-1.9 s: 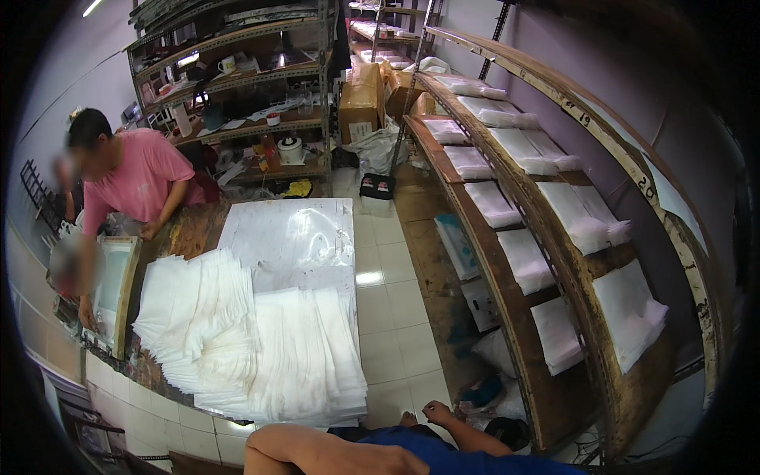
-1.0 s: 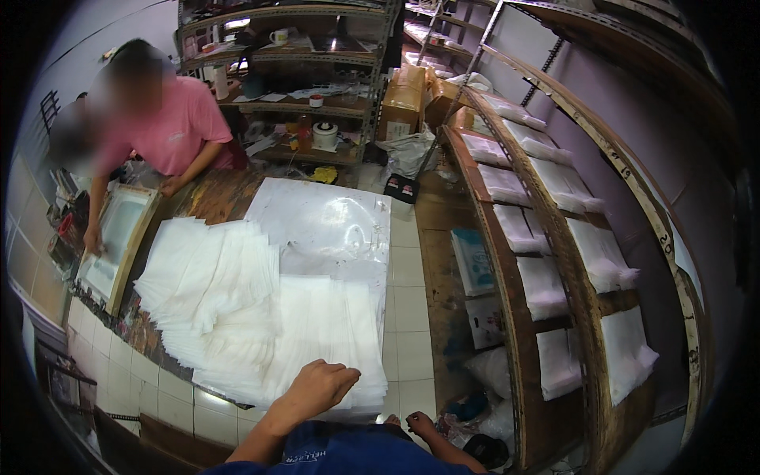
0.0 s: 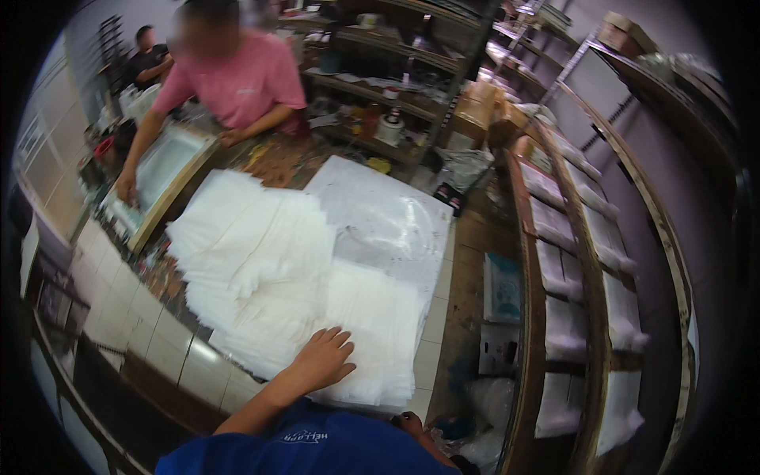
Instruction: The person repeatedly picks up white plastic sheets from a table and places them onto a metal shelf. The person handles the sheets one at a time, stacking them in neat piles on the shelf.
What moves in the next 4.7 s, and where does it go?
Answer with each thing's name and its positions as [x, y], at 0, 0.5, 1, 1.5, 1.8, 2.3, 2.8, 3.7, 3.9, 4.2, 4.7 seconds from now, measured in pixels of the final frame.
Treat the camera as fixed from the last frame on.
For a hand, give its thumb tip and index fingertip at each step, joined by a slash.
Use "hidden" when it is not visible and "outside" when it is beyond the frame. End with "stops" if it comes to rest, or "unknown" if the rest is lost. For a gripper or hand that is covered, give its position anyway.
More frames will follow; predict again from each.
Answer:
white plastic sheet: hidden hidden hidden hidden hidden hidden hidden [316, 220] [298, 202] [283, 199] [463, 344]
left hand: [351, 365]/[349, 347] [353, 368]/[345, 358] [353, 366]/[344, 359] [401, 363]/[409, 353] [527, 465]/[597, 447] unknown
right hand: [396, 414]/[400, 416] [398, 416]/[399, 419] [397, 423]/[398, 425] [395, 430]/[397, 432] [397, 429]/[399, 431] [393, 431]/[395, 432] [392, 433]/[394, 433] [399, 436]/[400, 436] [401, 441]/[400, 443] [401, 448]/[399, 451] [447, 413]/[456, 406]

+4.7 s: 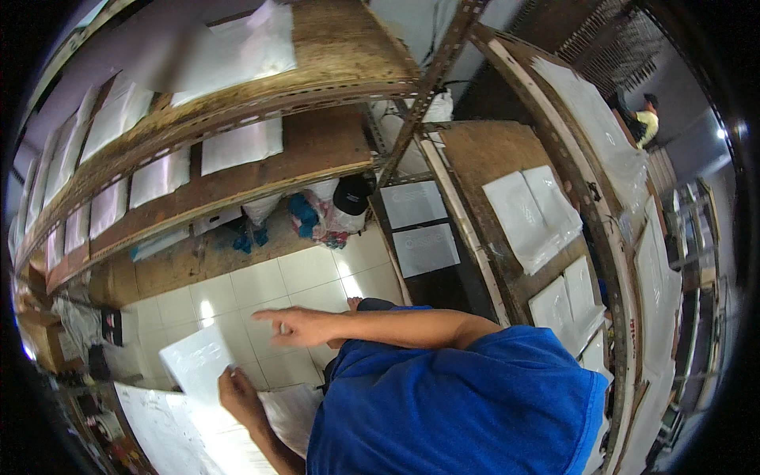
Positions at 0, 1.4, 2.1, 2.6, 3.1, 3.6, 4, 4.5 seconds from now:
white plastic sheet: [199, 362] [517, 222] [514, 217] hidden hidden hidden hidden hidden
white plastic sheet: hidden hidden hidden hidden outside outside [149, 382] [112, 206]
left hand: [235, 375]/[228, 370] [303, 325]/[293, 311] [297, 339]/[284, 326] [251, 385]/[236, 385] [224, 472]/outside outside [187, 385]/[187, 385] [173, 303]/[170, 303]
right hand: [275, 340]/[264, 323] [546, 245]/[548, 242] [555, 239]/[559, 234] [346, 210]/[345, 209] [271, 265]/[269, 262] [257, 263]/[255, 260] [170, 342]/[170, 340] [138, 166]/[134, 162]

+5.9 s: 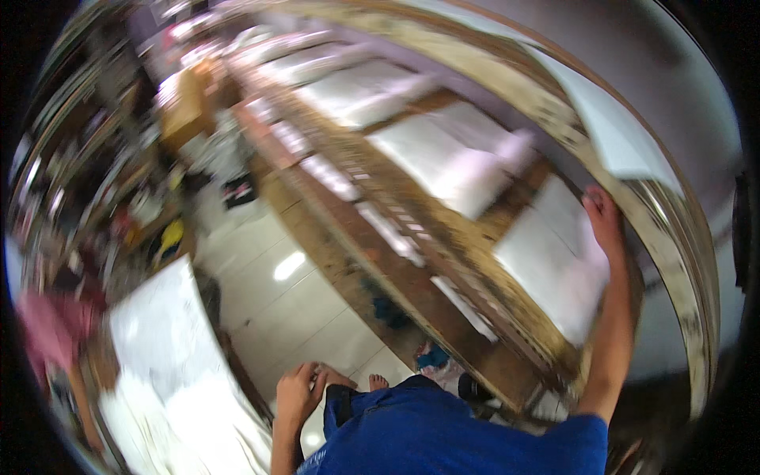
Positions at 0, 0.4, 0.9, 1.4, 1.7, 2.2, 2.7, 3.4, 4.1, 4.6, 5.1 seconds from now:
white plastic sheet: hidden hidden [105, 404] [125, 388] [144, 342] [262, 274] [538, 219] [516, 242] stops
left hand: [325, 374]/[318, 367] [269, 357]/[258, 353] [181, 385]/[172, 384] [148, 396]/[147, 395] [173, 356]/[172, 355] [273, 310]/[270, 302] [280, 309]/[279, 303] [263, 315]/[261, 308] [209, 366]/[199, 365] [219, 398]/[205, 399] [170, 390]/[163, 392]
right hand: [590, 204]/[591, 197] [324, 212]/[315, 199] [297, 337]/[299, 336] [339, 318]/[342, 317] [276, 326]/[278, 323] [280, 266]/[280, 258] [600, 278]/[605, 271] [614, 301]/[621, 297] [283, 296]/[281, 295] [337, 323]/[340, 317] [348, 321]/[353, 316]

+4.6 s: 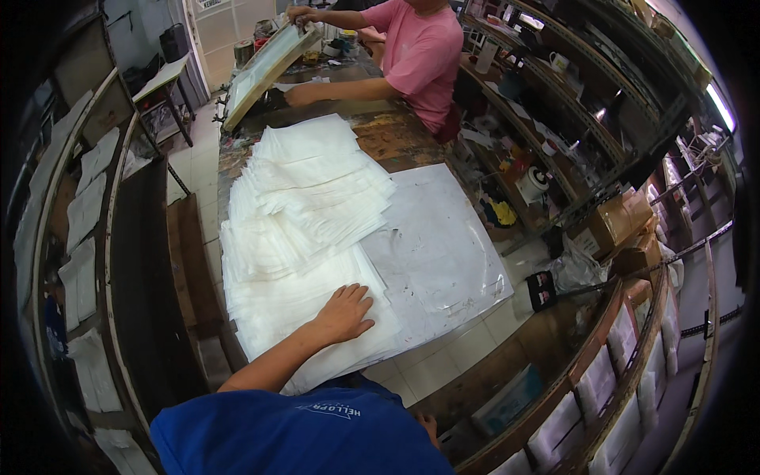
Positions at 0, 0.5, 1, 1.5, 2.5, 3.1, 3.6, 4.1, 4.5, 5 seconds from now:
white plastic sheet: hidden [380, 168] [386, 173] [500, 329] outside outside stops
white plastic sheet: hidden hidden hidden hidden hidden hidden hidden [323, 95] [323, 95] [361, 169]
left hand: [370, 323]/[368, 301] [382, 265]/[378, 252] [383, 202]/[383, 201] [468, 356]/[474, 353] [456, 401]/[462, 396] [459, 418]/[463, 408] [449, 400]/[448, 387] [401, 310]/[395, 295] [377, 243]/[372, 230] [353, 193]/[350, 193]
right hand: [417, 413]/[420, 413] [416, 422]/[418, 423] [419, 424]/[417, 426] [488, 354]/[494, 344] unknown

